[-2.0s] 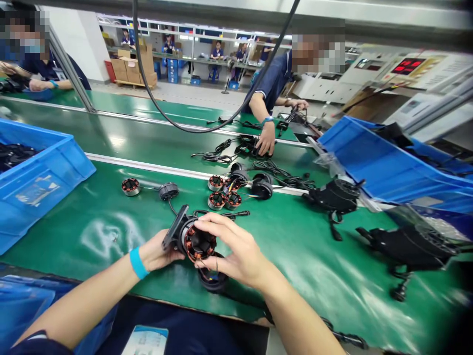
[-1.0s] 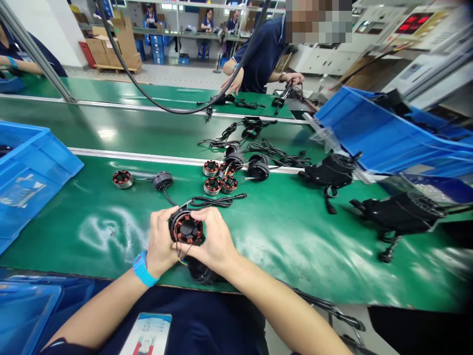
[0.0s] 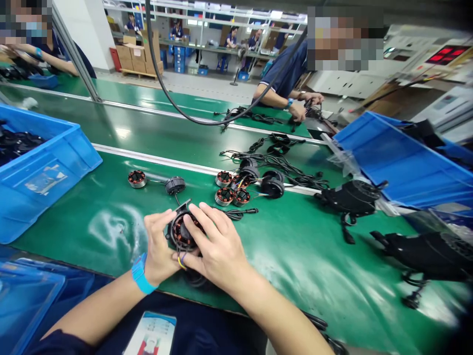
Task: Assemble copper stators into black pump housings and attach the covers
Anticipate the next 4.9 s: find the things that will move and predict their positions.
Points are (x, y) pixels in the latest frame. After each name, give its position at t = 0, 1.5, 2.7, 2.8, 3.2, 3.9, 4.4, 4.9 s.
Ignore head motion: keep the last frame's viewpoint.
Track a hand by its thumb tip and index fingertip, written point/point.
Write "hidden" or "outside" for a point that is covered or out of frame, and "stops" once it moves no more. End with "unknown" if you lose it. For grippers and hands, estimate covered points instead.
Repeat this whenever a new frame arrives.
black pump housing: (176, 227) (178, 250) (177, 251) (180, 252) (186, 243) (263, 270) (419, 252) (399, 245)
copper stator: (185, 232) (186, 243) hidden hidden hidden hidden hidden hidden
black cover with cable: (195, 276) (207, 219) (178, 239) (183, 240) (183, 234) (281, 269) (461, 244) (426, 240)
left hand: (195, 239)/(176, 211) (188, 259)/(180, 243) (172, 250)/(174, 196) (190, 265)/(189, 203) (183, 247)/(190, 213) (201, 272)/(203, 250) (210, 278)/(215, 257) (210, 274)/(214, 256)
right hand: (178, 249)/(188, 218) (200, 234)/(197, 199) (184, 265)/(168, 221) (183, 263)/(169, 222) (187, 252)/(182, 208) (306, 297)/(303, 255) outside (459, 250)/(456, 258)

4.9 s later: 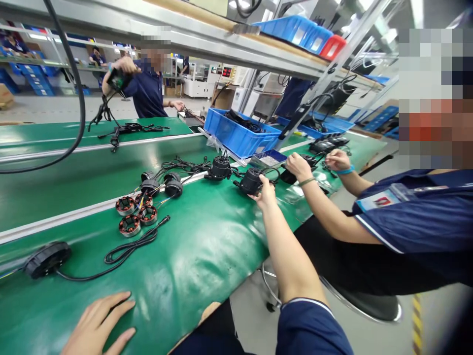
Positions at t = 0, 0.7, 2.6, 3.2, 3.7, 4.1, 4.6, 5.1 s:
copper stator: outside outside outside (56, 292) (80, 287) (85, 307) (96, 294) (108, 280)
black pump housing: hidden hidden hidden hidden (33, 310) (43, 311) (55, 313) (62, 297)
right hand: (260, 176)/(263, 179) (264, 183)/(266, 186) (40, 315)/(77, 303) (60, 301)/(56, 301) (62, 328)/(50, 277) (70, 352)/(45, 309) (76, 331)/(65, 281) (74, 324)/(71, 286)

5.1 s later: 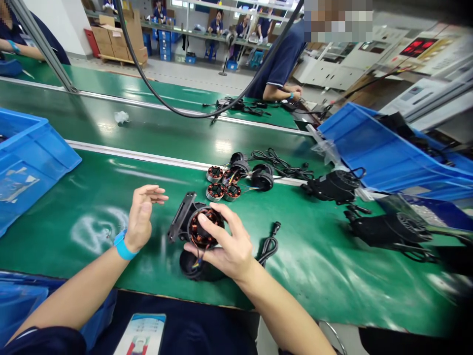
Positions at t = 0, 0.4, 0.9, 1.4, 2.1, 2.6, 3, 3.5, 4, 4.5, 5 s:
copper stator: (206, 227) (193, 222) (198, 221) (202, 226) (204, 226) hidden hidden hidden hidden hidden hidden
black cover with cable: (194, 263) (194, 263) (194, 263) (235, 201) (216, 205) (211, 211) (219, 219) (219, 219) (223, 231) (344, 231) (342, 203)
black pump housing: (186, 219) (187, 227) (195, 227) (198, 233) (201, 235) (200, 230) (214, 229) (214, 226) (211, 238) (317, 235) (321, 211)
left hand: (150, 204)/(158, 189) (197, 243)/(194, 215) (198, 235)/(201, 225) (208, 249)/(197, 228) (193, 229)/(196, 222) (197, 230)/(192, 228) (224, 235)/(223, 192) (218, 231)/(229, 201) (222, 256)/(234, 200) (225, 253)/(238, 224) (220, 248)/(230, 222)
right hand: (187, 241)/(196, 216) (198, 241)/(194, 217) (204, 293)/(200, 272) (217, 203)/(231, 184) (208, 216)/(213, 194) (211, 225)/(210, 196) (202, 240)/(209, 197) (233, 236)/(241, 218) (222, 224)/(220, 205) (362, 241)/(352, 243) (362, 213)/(352, 218)

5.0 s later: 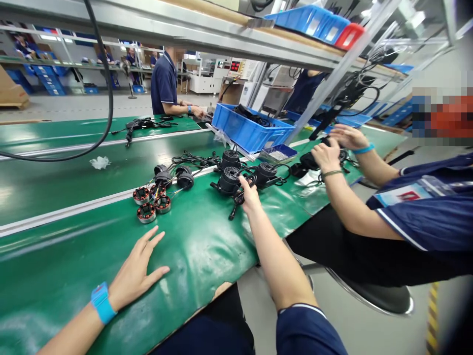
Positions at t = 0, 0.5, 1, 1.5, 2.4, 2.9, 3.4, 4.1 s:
copper stator: (142, 195) (142, 195) (143, 195) (131, 197) (74, 246) (82, 239) (95, 231) (95, 231)
copper stator: (146, 212) (146, 212) (147, 211) (135, 211) (102, 281) (96, 284) (80, 285) (71, 291)
copper stator: (163, 204) (163, 204) (163, 204) (159, 201) (106, 311) stops
copper stator: (157, 193) (157, 193) (157, 193) (139, 211) (85, 263) (85, 261) (82, 257) (82, 257)
black cover with cable: (185, 178) (185, 178) (185, 178) (185, 178) (151, 237) (166, 242) (146, 266) (146, 266)
black cover with cable: (163, 179) (163, 179) (163, 179) (163, 179) (144, 221) (157, 227) (137, 242) (137, 242)
black cover with cable: (160, 172) (160, 172) (160, 172) (160, 172) (126, 210) (141, 212) (133, 220) (133, 220)
black cover with cable: hidden hidden hidden hidden (111, 200) (137, 198) (139, 203) (139, 203)
left hand: (165, 265)/(163, 235) (163, 262)/(159, 233) (152, 222)/(145, 214) (135, 223)/(132, 216) (97, 277)/(90, 269) (82, 284)/(81, 276) (90, 296)/(89, 284) (54, 291)/(56, 287)
right hand: (240, 176)/(242, 180) (239, 178)/(241, 177) (218, 201)/(229, 189) (159, 214)/(161, 195) (152, 181)/(152, 166) (178, 180)/(175, 174) (168, 198)/(169, 197) unknown

